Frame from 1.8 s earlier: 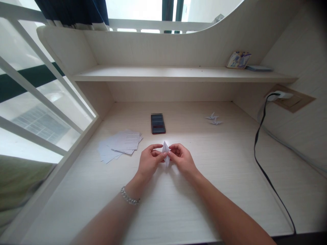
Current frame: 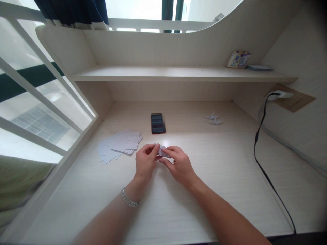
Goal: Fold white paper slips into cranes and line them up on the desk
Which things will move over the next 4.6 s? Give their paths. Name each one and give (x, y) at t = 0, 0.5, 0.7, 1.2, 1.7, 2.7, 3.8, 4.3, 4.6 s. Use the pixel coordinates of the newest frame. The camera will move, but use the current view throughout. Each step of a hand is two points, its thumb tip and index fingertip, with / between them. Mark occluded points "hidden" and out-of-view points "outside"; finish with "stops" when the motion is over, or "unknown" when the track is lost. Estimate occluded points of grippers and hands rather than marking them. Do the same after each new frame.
partly folded white paper crane: (162, 151) (168, 148) (168, 148) (168, 150) (168, 150) (167, 152) (163, 152) stops
left hand: (159, 146)/(159, 147) (166, 152)/(164, 148) (167, 153)/(165, 147) (167, 153)/(166, 149) (165, 155)/(167, 151) (167, 154)/(163, 149) (165, 152)/(161, 148) (166, 152)/(164, 150) (166, 152)/(164, 152)
right hand: (163, 159)/(161, 151) (171, 149)/(170, 145) (171, 149)/(170, 145) (171, 151)/(172, 147) (170, 154)/(170, 152) (168, 154)/(172, 151) (170, 153)/(166, 151) stops

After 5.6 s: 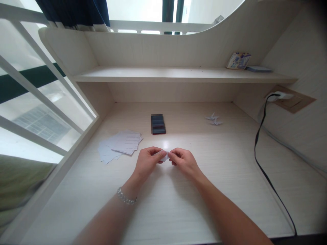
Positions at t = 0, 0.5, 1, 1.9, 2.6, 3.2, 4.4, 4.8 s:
right hand: (170, 153)/(170, 159) (170, 154)/(171, 161) (170, 154)/(169, 157) (168, 156)/(167, 152) (169, 156)/(168, 155) stops

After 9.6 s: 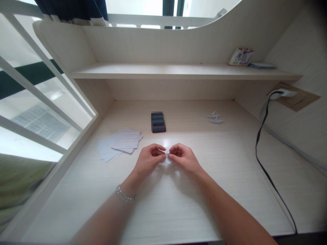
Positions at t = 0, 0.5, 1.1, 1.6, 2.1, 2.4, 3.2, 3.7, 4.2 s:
partly folded white paper crane: (167, 159) (168, 158) (168, 160) (168, 160) (168, 158) (167, 151) (167, 152) (168, 156) (167, 160)
right hand: (169, 156)/(170, 153) (171, 157)/(170, 154) (172, 157)/(171, 153) (172, 157)/(172, 152) (171, 154)/(170, 149) (176, 148)/(172, 146) (170, 150)/(167, 152) (168, 155)/(165, 154) (169, 157)/(168, 154)

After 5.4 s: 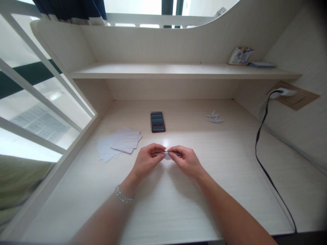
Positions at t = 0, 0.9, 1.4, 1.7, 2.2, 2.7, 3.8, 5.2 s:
left hand: (165, 155)/(165, 149) (166, 156)/(165, 151) (165, 154)/(164, 151) (164, 153)/(162, 150) (166, 155)/(164, 152) (166, 155)/(168, 153) (164, 155)/(166, 156) (164, 158)/(167, 159)
right hand: (170, 154)/(167, 153) (170, 154)/(167, 157) (170, 155)/(167, 158) (173, 151)/(169, 154) (169, 155)/(168, 157) (171, 155)/(168, 157) (174, 157)/(170, 160) (175, 158)/(170, 161)

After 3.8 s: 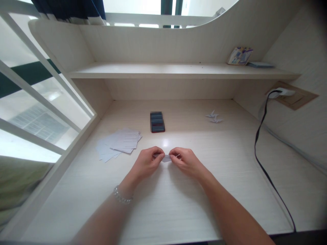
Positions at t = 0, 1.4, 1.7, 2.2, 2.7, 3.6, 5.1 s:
partly folded white paper crane: (167, 158) (168, 160) (166, 163) (166, 151) (167, 148) (166, 150) (167, 158)
left hand: (164, 155)/(166, 156) (164, 158)/(167, 159) (165, 158)/(167, 160) (167, 153)/(165, 153) (168, 155)/(168, 154) (166, 153)/(166, 149) (166, 156)/(167, 155)
right hand: (174, 157)/(170, 160) (175, 158)/(170, 161) (170, 160)/(168, 164) (169, 154)/(167, 156) (170, 151)/(168, 151) (169, 153)/(167, 148) (169, 156)/(167, 154)

